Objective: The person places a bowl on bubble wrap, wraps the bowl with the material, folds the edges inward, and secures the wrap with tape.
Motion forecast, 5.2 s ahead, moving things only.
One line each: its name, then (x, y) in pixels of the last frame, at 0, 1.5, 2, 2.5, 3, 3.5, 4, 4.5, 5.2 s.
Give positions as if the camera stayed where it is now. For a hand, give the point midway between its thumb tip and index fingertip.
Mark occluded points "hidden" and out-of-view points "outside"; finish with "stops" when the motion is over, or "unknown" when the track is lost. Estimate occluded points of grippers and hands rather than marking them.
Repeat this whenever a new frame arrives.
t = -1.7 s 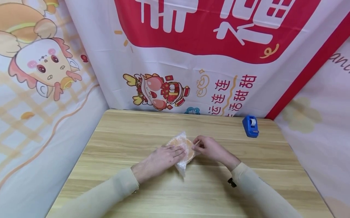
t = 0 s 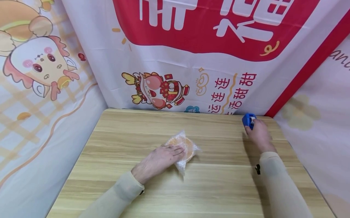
blue tape dispenser: (250, 124) (250, 124) (250, 124) (250, 124) (243, 126) (226, 132) (226, 133) (226, 133) (227, 141)
right hand: (246, 124) (250, 132) (250, 130) (253, 127) (248, 129) (233, 130) (234, 131) (233, 132) (231, 134)

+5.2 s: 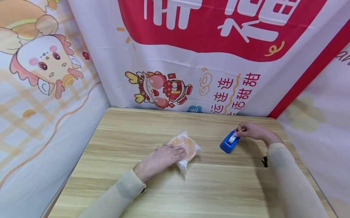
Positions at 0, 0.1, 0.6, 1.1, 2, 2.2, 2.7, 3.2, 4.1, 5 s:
blue tape dispenser: (230, 142) (230, 142) (230, 141) (226, 138) (226, 137) (225, 137) (225, 137) (225, 137) stops
strip of clear tape: hidden hidden hidden hidden hidden hidden hidden hidden (236, 134) (218, 123)
right hand: (234, 134) (234, 134) (233, 134) (231, 132) (241, 129) (242, 129) (240, 132) (239, 132) (238, 130) (220, 129)

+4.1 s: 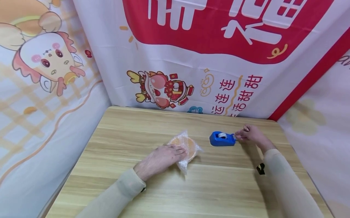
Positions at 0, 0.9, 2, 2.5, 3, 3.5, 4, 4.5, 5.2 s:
strip of clear tape: (237, 136) (219, 124) (202, 144) (193, 148) (188, 151) (188, 146) (188, 142) stops
left hand: (177, 155) (184, 159) (187, 159) (185, 155) (183, 145) (180, 145) (179, 142) stops
right hand: (238, 132) (221, 131) (203, 145) (194, 149) (191, 153) (191, 151) (192, 149) stops

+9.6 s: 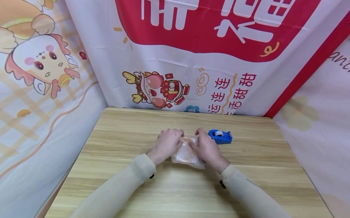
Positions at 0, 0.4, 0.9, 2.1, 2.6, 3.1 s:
right hand: (189, 140) (189, 142) (188, 144) (186, 146) (185, 146) (187, 141)

